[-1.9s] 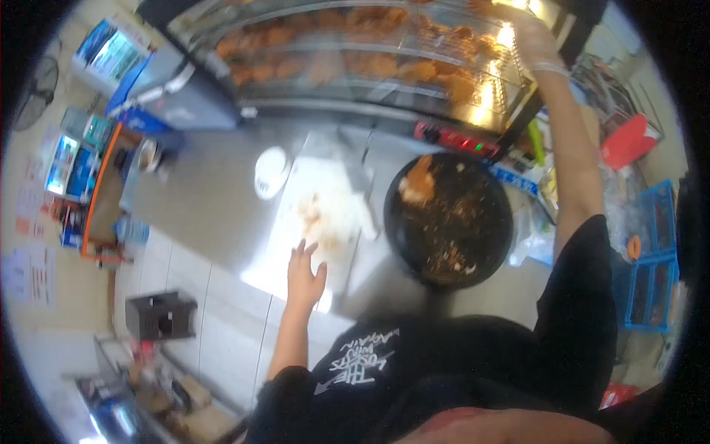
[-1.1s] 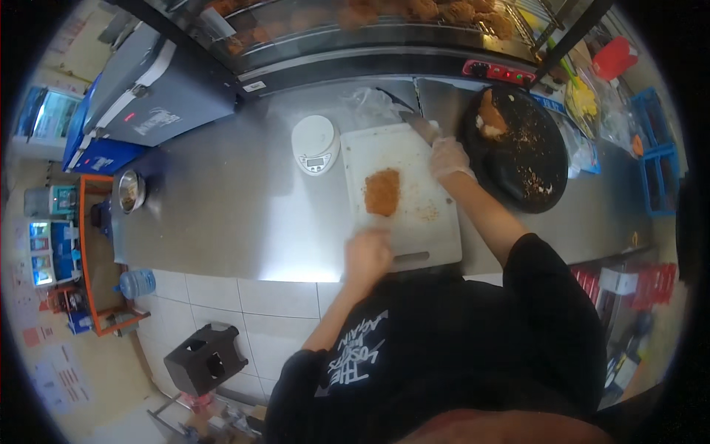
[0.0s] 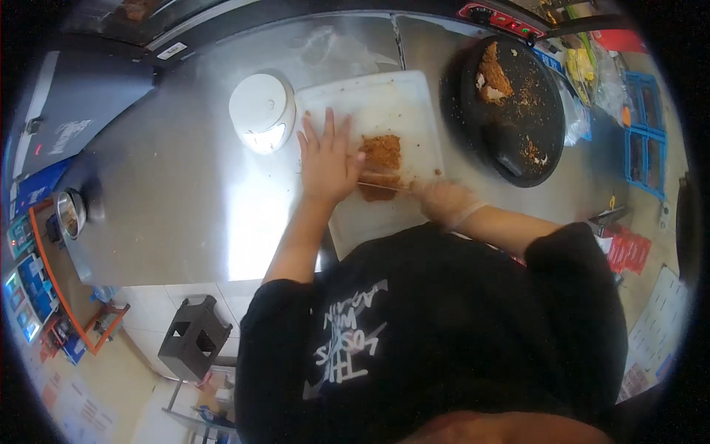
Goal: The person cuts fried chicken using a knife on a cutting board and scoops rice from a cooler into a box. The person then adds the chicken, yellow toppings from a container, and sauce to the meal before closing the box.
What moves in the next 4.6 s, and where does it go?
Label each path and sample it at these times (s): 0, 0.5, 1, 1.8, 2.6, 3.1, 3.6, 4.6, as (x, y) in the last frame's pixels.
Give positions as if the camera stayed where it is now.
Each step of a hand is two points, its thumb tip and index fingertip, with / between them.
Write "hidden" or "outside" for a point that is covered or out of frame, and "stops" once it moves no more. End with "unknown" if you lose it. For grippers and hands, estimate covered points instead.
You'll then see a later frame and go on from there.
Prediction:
white-handled knife: (397, 189) (398, 179) (388, 161) (382, 186) hidden hidden hidden hidden
left hand: (358, 149)/(348, 116) (359, 136)/(337, 90) unknown
right hand: (426, 198)/(421, 191) (434, 198)/(428, 190) (418, 170)/(417, 168) (376, 221)/(379, 218) (407, 187)/(416, 178) (591, 177)/(580, 169) (602, 121)/(598, 114) (608, 125)/(602, 115)

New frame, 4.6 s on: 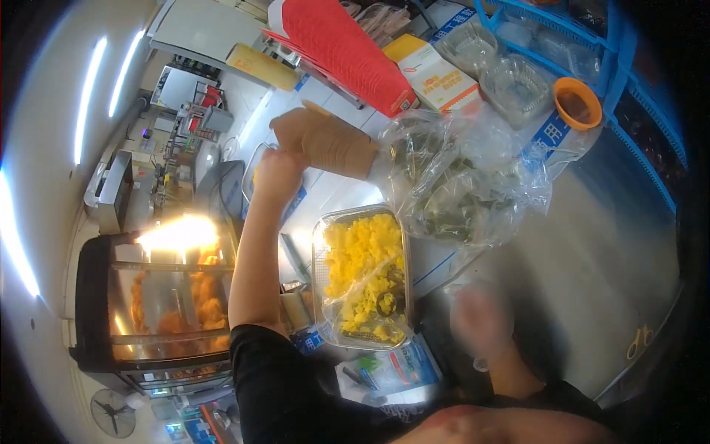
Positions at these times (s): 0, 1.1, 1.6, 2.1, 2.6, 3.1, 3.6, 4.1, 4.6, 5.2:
brown paper takeout box: (297, 133) (294, 181) (268, 119) (314, 139) (286, 131) (265, 113) outside outside outside outside
stack of brown paper boxes: (336, 144) (337, 183) (311, 123) (344, 154) (335, 139) (318, 163) stops
left hand: (306, 172)/(303, 164) (308, 206)/(312, 191) (271, 148)/(267, 146) (315, 161)/(312, 155) (297, 164)/(298, 159) (255, 137)/(252, 124) outside outside outside outside
right hand: (479, 302)/(459, 293) (487, 294)/(468, 292) (492, 285)/(477, 282) (493, 288)/(476, 284) (490, 283)/(475, 280) (490, 285)/(476, 279) (504, 254)/(483, 250) (407, 396)/(397, 385) (278, 438)/(270, 426) (283, 438)/(271, 427)

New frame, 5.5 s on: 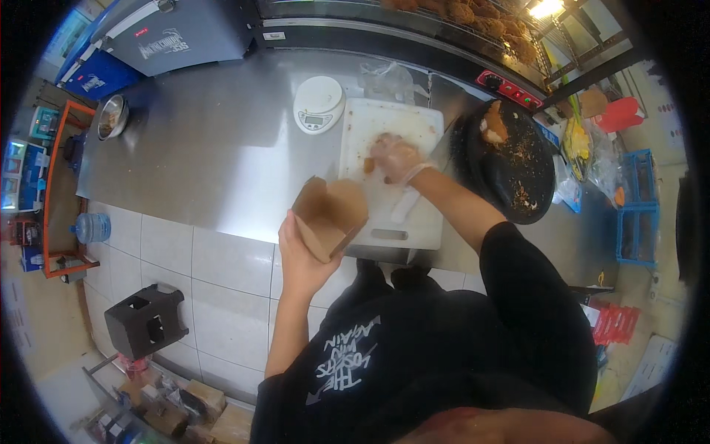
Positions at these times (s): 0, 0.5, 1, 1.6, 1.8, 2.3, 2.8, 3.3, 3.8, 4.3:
fried chicken fillet: (379, 159) (346, 197) (307, 244) hidden hidden hidden hidden (570, 237) stops
brown paper takeout box: (330, 218) (335, 195) (308, 235) (520, 273) (552, 310) (570, 345) (589, 300) (577, 234) stops
left hand: (338, 252)/(292, 211) (352, 236)/(302, 211) (323, 262)/(276, 245) (521, 283)/(543, 253) (539, 322)/(562, 302) (557, 353)/(576, 339) (576, 311)/(588, 284) (564, 132)/(555, 114) (573, 108)/(562, 91) (563, 118)/(553, 119)
right hand: (379, 170)/(378, 156) (320, 210)/(333, 206) (355, 170)/(360, 164) (552, 250)/(550, 237) (569, 305)/(560, 307) (568, 342)/(560, 339) (575, 299)/(573, 294) (588, 198)/(585, 199) (574, 97)/(572, 97) (565, 97)/(564, 97)

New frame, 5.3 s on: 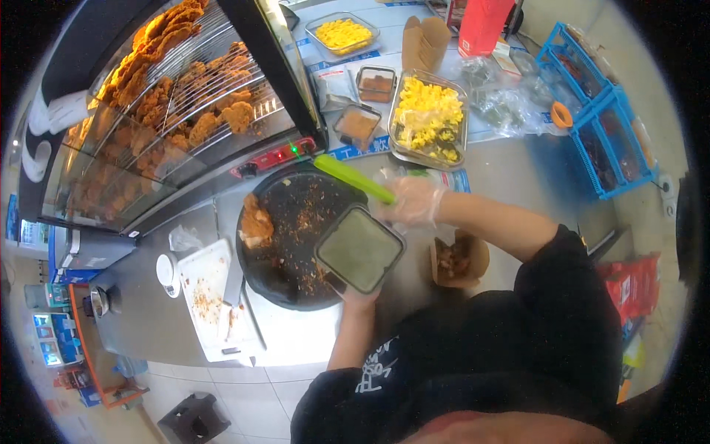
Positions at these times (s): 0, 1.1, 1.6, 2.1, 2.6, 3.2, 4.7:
green plastic scoop: (361, 182) (458, 297) (475, 248) (498, 244) (492, 281) (514, 232) (433, 246)
clear container of green seasoning: (359, 251) (392, 293) (426, 281) (397, 300) (417, 295) (417, 295) (410, 290)
clear dark-rimmed container lid: (359, 249) (405, 188) (405, 188) (405, 188) (405, 188) (396, 183) (410, 287)
left hand: (333, 265)/(348, 227) (362, 298)/(382, 257) (390, 282)/(412, 246) (364, 294)/(381, 277) (386, 279)/(380, 266) (372, 196)/(367, 188) (386, 296)/(373, 289)
right hand: (378, 213)/(382, 195) (426, 304)/(422, 297) (467, 250)/(459, 246) (487, 242)/(487, 239) (483, 282)/(477, 276) (491, 261)/(483, 262) (432, 276)/(441, 272)

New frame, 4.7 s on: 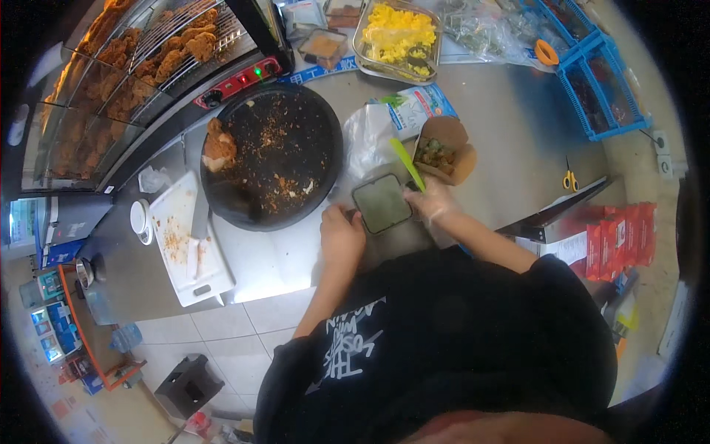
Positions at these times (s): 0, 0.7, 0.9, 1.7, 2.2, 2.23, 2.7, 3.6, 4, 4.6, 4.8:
fried chicken fillet: (438, 157) (438, 157) (438, 157) hidden hidden hidden (444, 153) (502, 187) (526, 217) hidden hidden
brown paper takeout box: (445, 151) (445, 151) (445, 151) (445, 151) (445, 151) (445, 151) (434, 150) (495, 181) (518, 213) (559, 405) hidden
green plastic scoop: (408, 165) (386, 175) (398, 165) (345, 61) (359, 71) (359, 72) (372, 81) stops
clear container of green seasoning: (382, 205) (374, 203) (377, 198) (321, 29) stops
clear dark-rimmed container lid: (382, 203) (374, 201) (377, 196) (321, 25) stops
blue pack of disposable gloves: (410, 114) (410, 114) (410, 114) (410, 114) (410, 114) (410, 114) (410, 114) (410, 114) (410, 114) (484, 81) (498, 85)
left hand: (356, 214)/(342, 207) (361, 219)/(347, 220) (349, 200)/(333, 188) (332, 75)/(298, 61) (386, 59)/(361, 27) (387, 56)/(367, 25) (330, 94)/(288, 70) (303, 169)/(287, 149) (368, 161)/(362, 124) (471, 113)/(462, 105) (487, 108)/(472, 102)
right hand: (406, 192)/(417, 190) (398, 201)/(402, 192) (401, 184)/(405, 176) (353, 73)/(362, 72) (384, 72)/(388, 48) (392, 80)/(394, 54) (452, 176)/(447, 169) (502, 214)/(497, 207) (519, 244)/(513, 237) (564, 374)/(561, 372) (578, 336)/(577, 336)

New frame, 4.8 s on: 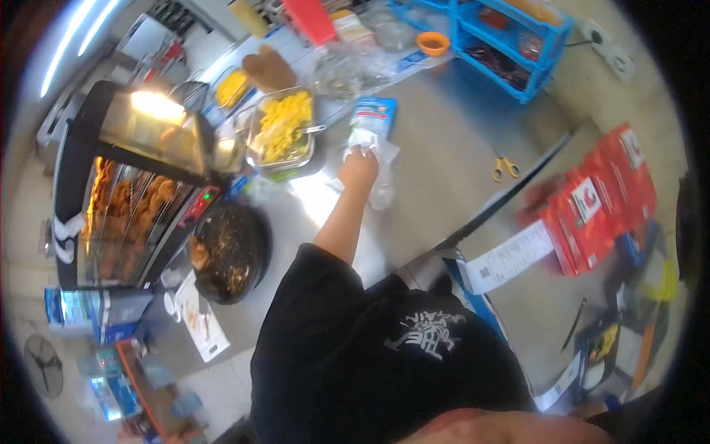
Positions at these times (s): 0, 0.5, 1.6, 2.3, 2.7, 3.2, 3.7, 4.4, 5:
blue pack of disposable gloves: (369, 125) (375, 144) (375, 144) hidden hidden hidden hidden hidden hidden
left hand: (367, 154)/(355, 155) (264, 188)/(251, 186) (211, 407)/(205, 403) (164, 415)/(163, 416) (142, 395)/(140, 395) (125, 375)/(129, 373) (130, 371)/(128, 370) (142, 380)/(140, 380) (125, 376)/(120, 374)
right hand: (605, 331)/(603, 331) (538, 201)/(538, 195) (204, 399)/(210, 402) (154, 406)/(154, 408) (126, 385)/(130, 386) (117, 367)/(119, 369) (120, 358)/(120, 356) (123, 365)/(122, 359) (114, 366)/(112, 363)

